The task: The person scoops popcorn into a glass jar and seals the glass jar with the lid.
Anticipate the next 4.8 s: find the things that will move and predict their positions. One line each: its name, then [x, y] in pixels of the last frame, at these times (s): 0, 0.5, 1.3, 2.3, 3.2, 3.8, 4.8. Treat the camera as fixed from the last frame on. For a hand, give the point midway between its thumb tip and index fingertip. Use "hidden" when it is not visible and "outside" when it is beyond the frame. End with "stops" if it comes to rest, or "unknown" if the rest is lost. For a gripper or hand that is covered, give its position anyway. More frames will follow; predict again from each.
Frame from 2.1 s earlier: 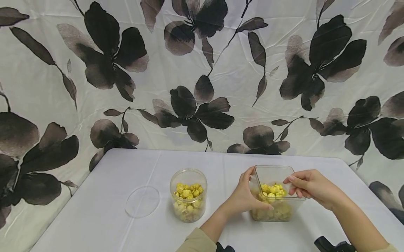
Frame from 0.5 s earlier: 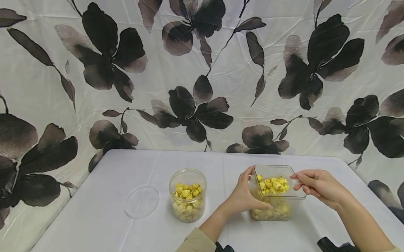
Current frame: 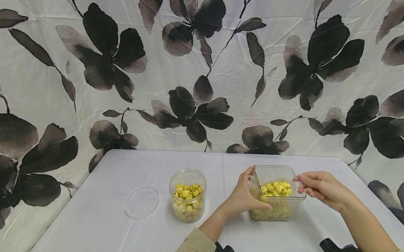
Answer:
right hand: [289, 179] [291, 177] [294, 177] [295, 177] [296, 174] [294, 174] unknown

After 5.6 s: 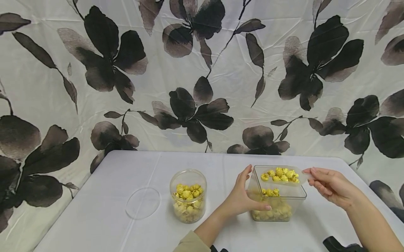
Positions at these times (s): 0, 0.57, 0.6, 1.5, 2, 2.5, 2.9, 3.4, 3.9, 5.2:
translucent plastic scoop: [286, 176] [286, 173] [287, 173] [273, 165] [260, 164] [243, 163] [228, 165] [209, 171] [204, 173] [205, 169]
left hand: [254, 182] [251, 180] [251, 180] [224, 177] [199, 172] [175, 171] [174, 180] [178, 185] [179, 187] unknown
right hand: [300, 170] [300, 168] [300, 168] [288, 159] [273, 156] [256, 155] [240, 155] [220, 159] [213, 159] [211, 159]

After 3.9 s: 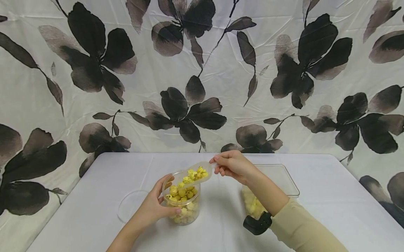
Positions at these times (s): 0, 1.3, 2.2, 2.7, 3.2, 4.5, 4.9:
translucent plastic scoop: [198, 174] [198, 171] [226, 159] [241, 154] [255, 151] [288, 157] [286, 169]
right hand: [206, 160] [204, 159] [237, 149] [254, 146] [270, 145] [301, 149] [293, 159]

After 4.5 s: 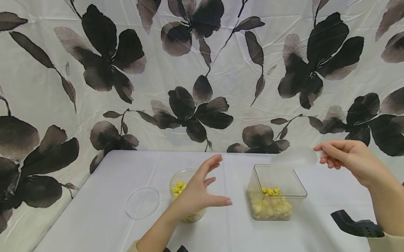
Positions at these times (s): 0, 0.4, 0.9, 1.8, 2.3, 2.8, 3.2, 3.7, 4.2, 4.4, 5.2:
translucent plastic scoop: [296, 157] [294, 169] [288, 173] [281, 184] [280, 191] [279, 193] [278, 192] [271, 192] [271, 191] [270, 191] [278, 190]
left hand: [220, 176] [240, 179] [254, 182] [258, 179] stops
right hand: [309, 150] [300, 159] [287, 166] [274, 177] [272, 184] [273, 182] [271, 179] [266, 179] [268, 178] [269, 181] [275, 181]

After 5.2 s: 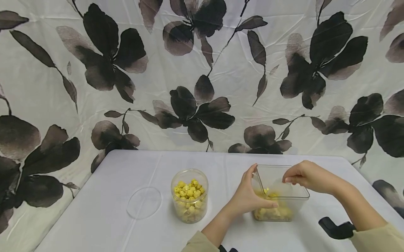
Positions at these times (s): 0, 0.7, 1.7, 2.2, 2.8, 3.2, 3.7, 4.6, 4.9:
translucent plastic scoop: [280, 190] [273, 193] [276, 187] [277, 181] [277, 177] [280, 181] [283, 182] [281, 175] [281, 176]
right hand: [277, 182] [270, 181] [280, 174] [283, 171] [284, 168] [288, 171] [294, 173] [292, 169] [293, 169]

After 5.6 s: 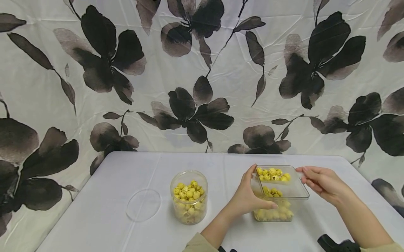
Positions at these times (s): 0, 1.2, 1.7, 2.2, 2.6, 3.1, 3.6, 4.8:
translucent plastic scoop: [280, 175] [284, 176] [286, 174] [285, 170] [280, 167] [274, 163] [259, 160] [213, 167]
left hand: [259, 181] [259, 180] [259, 180] [252, 179] [246, 176] [226, 171] [193, 168] [180, 184]
right hand: [292, 168] [298, 170] [299, 169] [298, 164] [294, 161] [287, 157] [272, 152] [223, 156]

